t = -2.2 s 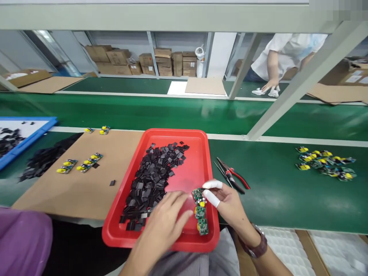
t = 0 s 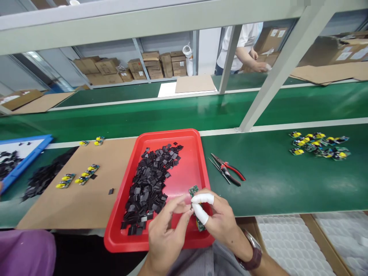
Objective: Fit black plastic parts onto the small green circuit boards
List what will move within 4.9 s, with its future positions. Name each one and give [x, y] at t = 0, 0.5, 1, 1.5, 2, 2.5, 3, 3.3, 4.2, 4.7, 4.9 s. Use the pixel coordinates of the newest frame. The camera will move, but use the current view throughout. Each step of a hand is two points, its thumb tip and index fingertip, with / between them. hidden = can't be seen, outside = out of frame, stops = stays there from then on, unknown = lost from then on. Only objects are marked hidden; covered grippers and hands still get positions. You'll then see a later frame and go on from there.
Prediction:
small black plastic square: [191, 202] [190, 209] [189, 208] [191, 215] [191, 214] [191, 216] [190, 217] [190, 219] [189, 222] [187, 220] [188, 219]
left hand: [187, 210]/[185, 196] [192, 213]/[186, 196] [188, 212]/[192, 206] [190, 222]/[192, 223] [190, 217]/[191, 219] [189, 217]/[192, 219] [187, 219]/[186, 214] [183, 220]/[181, 209] [185, 227]/[184, 215] [184, 228]/[183, 219] [184, 228]/[183, 223]
right hand: [197, 203]/[192, 205] [196, 209]/[192, 211] [195, 210]/[189, 208] [197, 217]/[192, 218] [196, 217]/[191, 216] [196, 216]/[191, 218] [197, 217]/[194, 219] [195, 221]/[193, 223] [195, 223]/[193, 223] [195, 226]/[188, 223] [196, 222]/[190, 220]

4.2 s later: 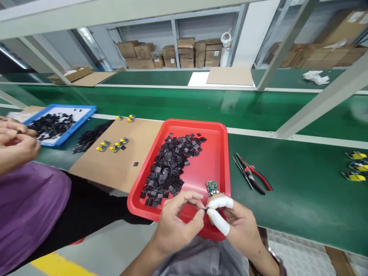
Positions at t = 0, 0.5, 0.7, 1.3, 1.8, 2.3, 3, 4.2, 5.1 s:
green circuit board with yellow component: [212, 186] [212, 186] [212, 186] [212, 186] [212, 186] [211, 191] [210, 200] stops
small black plastic square: [206, 209] [205, 206] [205, 205] [204, 209] [235, 202] [237, 200] [219, 200] [212, 200] [211, 203]
left hand: [200, 212]/[203, 200] [199, 212]/[201, 204] [199, 212]/[202, 207] [200, 215]/[205, 213] [187, 193]/[189, 184] [202, 185]/[216, 180] [204, 202]/[209, 188] [206, 210]/[208, 191] [209, 208]/[212, 193]
right hand: [212, 211]/[210, 210] [210, 214]/[208, 209] [211, 211]/[209, 207] [210, 214]/[210, 212] [237, 206]/[236, 198] [242, 205]/[240, 201] [223, 207]/[222, 202] [216, 208]/[215, 202] [219, 209]/[211, 209]

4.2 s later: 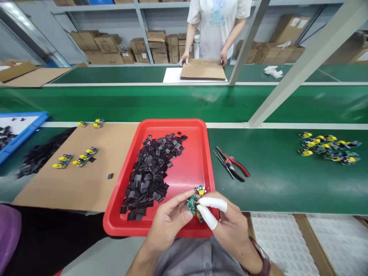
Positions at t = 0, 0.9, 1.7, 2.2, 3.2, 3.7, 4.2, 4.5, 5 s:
green circuit board with yellow component: [193, 205] [195, 205] [196, 200] [197, 207] [194, 208] [317, 152] hidden hidden hidden
right hand: [203, 210]/[200, 205] [205, 210]/[197, 213] [198, 202]/[196, 199] [202, 205]/[195, 204] [194, 219]/[190, 206] [317, 143]/[315, 143] [214, 178]/[208, 170] [173, 192]/[173, 192] [174, 191]/[177, 194]

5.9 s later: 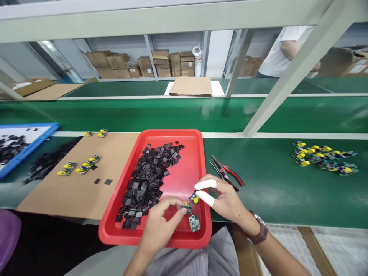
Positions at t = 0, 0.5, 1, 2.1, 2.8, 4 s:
green circuit board with yellow component: [187, 208] [181, 205] [180, 214] [179, 217] [181, 217] [184, 219]
small black plastic square: [195, 191] [188, 204] [185, 208] [183, 216] hidden hidden
left hand: [184, 209]/[183, 209] [182, 212]/[182, 199] [183, 224]/[183, 200] [187, 227]/[183, 208] [190, 230]/[186, 210] [190, 228]/[189, 213]
right hand: [199, 193]/[195, 189] [193, 209]/[189, 205] [191, 211]/[186, 206] [191, 223]/[181, 221] [191, 223]/[181, 223] [191, 224]/[184, 225]

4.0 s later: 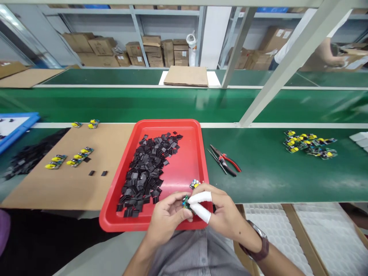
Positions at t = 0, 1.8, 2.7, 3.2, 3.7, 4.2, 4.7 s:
green circuit board with yellow component: [187, 202] [187, 195] hidden hidden hidden hidden hidden
small black plastic square: [92, 172] [92, 172] [92, 172] [92, 172] [109, 181] [138, 197] [209, 174]
left hand: [193, 210]/[191, 197] [188, 204]/[186, 188] [187, 225]/[187, 213] [84, 186]/[83, 187] [120, 193]/[109, 190] [144, 203]/[130, 204] [185, 210]/[188, 199]
right hand: [194, 206]/[188, 207] [191, 202]/[189, 190] unknown

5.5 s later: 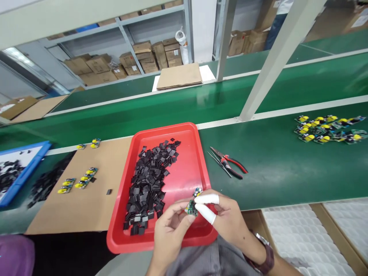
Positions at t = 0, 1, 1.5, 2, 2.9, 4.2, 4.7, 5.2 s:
green circuit board with yellow component: [191, 208] [191, 211] [192, 213] [192, 215] [193, 211] [323, 133] hidden hidden
green circuit board with yellow component: [198, 192] [198, 192] [198, 192] [198, 192] [198, 192] [198, 192] [198, 192] [180, 218]
right hand: [199, 206]/[195, 205] [199, 210]/[196, 212] [197, 211]/[194, 208] [198, 213]/[196, 214] [198, 219]/[194, 204] [327, 123]/[322, 125] [207, 182]/[201, 174] [182, 217]/[174, 208]

